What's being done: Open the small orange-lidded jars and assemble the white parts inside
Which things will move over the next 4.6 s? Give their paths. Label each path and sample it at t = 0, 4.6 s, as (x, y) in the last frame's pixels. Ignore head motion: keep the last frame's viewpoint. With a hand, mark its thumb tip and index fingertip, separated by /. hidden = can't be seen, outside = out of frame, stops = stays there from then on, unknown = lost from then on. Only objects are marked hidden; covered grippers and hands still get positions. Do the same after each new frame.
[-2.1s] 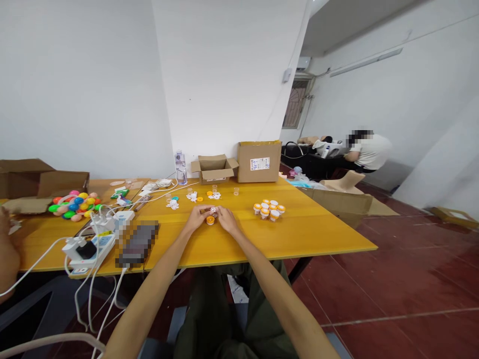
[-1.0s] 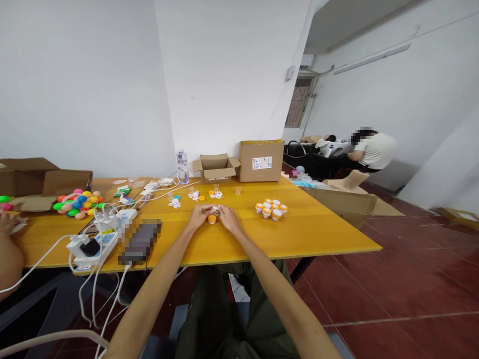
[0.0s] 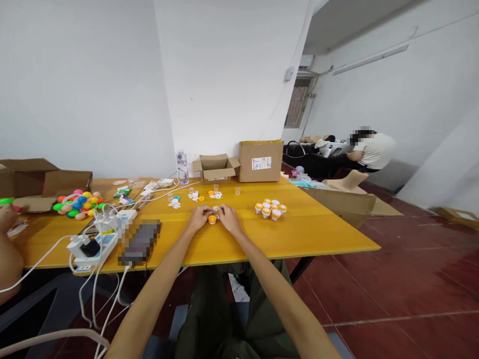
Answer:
bunch of small white plastic parts: (216, 208) (228, 206)
left hand: (210, 212)/(215, 214) (217, 240)/(223, 253)
right hand: (217, 209)/(214, 213) (228, 205)/(225, 208)

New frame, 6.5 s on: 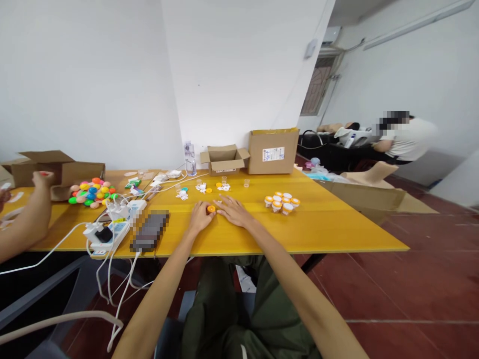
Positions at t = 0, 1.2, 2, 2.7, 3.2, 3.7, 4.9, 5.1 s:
orange jar lid: (211, 209) (213, 209) (207, 207) (214, 205) (217, 203) (230, 198) stops
right hand: (217, 212)/(212, 203) (221, 207)/(223, 195) (222, 211)/(218, 204) (217, 214)/(212, 213) (223, 211)/(214, 207) (218, 208)/(212, 203) (219, 209)/(215, 211) (217, 212)/(214, 213)

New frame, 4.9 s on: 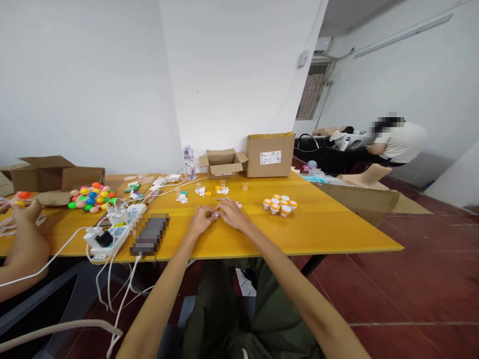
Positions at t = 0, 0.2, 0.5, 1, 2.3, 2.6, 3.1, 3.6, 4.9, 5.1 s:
left hand: (216, 217)/(216, 217) (217, 217)/(216, 217) (217, 218)/(216, 218) (216, 218)/(215, 217) (216, 213)/(213, 215) (212, 206)/(211, 210) (220, 205)/(218, 209) (218, 205)/(218, 208) (219, 219)/(217, 215) (220, 218)/(218, 214)
right hand: (218, 212)/(214, 214) (216, 215)/(214, 216) (217, 215)/(216, 215) (218, 211)/(216, 212) (220, 214)/(215, 216) (225, 212)/(218, 209) (227, 212)/(222, 208) (223, 213)/(215, 211) (225, 209)/(223, 209) (226, 209)/(225, 208)

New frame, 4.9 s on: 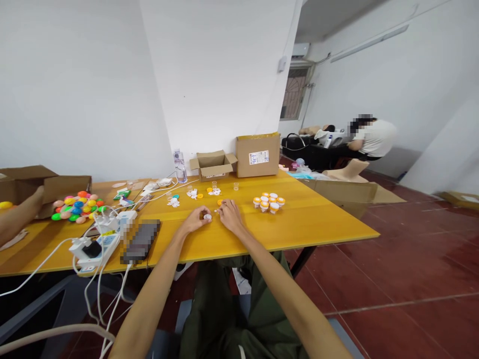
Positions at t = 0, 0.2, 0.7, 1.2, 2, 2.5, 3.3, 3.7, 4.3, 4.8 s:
left hand: (211, 220)/(209, 217) (212, 220)/(210, 216) (206, 213)/(204, 210) (204, 218)/(206, 213) (211, 220)/(208, 220) (210, 219)/(209, 219) (209, 217)/(209, 218) (202, 216)/(207, 213) (207, 219)/(212, 214) (197, 210)/(202, 204)
right hand: (218, 210)/(215, 210) (218, 210)/(217, 209) (215, 211)/(212, 212) (208, 219)/(202, 218) (209, 216)/(207, 219) (208, 216)/(206, 220) (216, 212)/(212, 216) (224, 206)/(219, 209) (232, 206)/(229, 203) (200, 220)/(201, 216)

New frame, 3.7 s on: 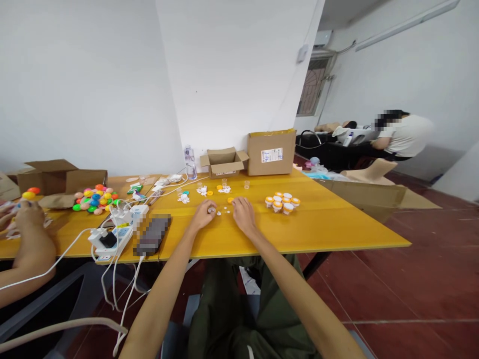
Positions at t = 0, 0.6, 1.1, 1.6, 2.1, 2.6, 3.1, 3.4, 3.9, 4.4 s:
orange jar lid: (231, 199) (231, 199) hidden hidden hidden hidden hidden hidden hidden (248, 183)
bunch of small white plastic parts: (239, 204) (239, 205) (240, 204) hidden hidden hidden hidden hidden (238, 187) (243, 186)
left hand: (212, 213)/(216, 210) (217, 216)/(222, 211) (207, 206)/(212, 200) (208, 207)/(214, 203) (211, 210)/(216, 207) (214, 214)/(220, 214) stops
right hand: (234, 204)/(229, 206) (243, 204)/(239, 201) (210, 216)/(211, 213) (222, 206)/(220, 206) (234, 200)/(234, 199) (241, 191)/(245, 188) (238, 187)/(244, 182) (235, 187)/(241, 182) (236, 185)/(245, 179) (238, 192)/(246, 186)

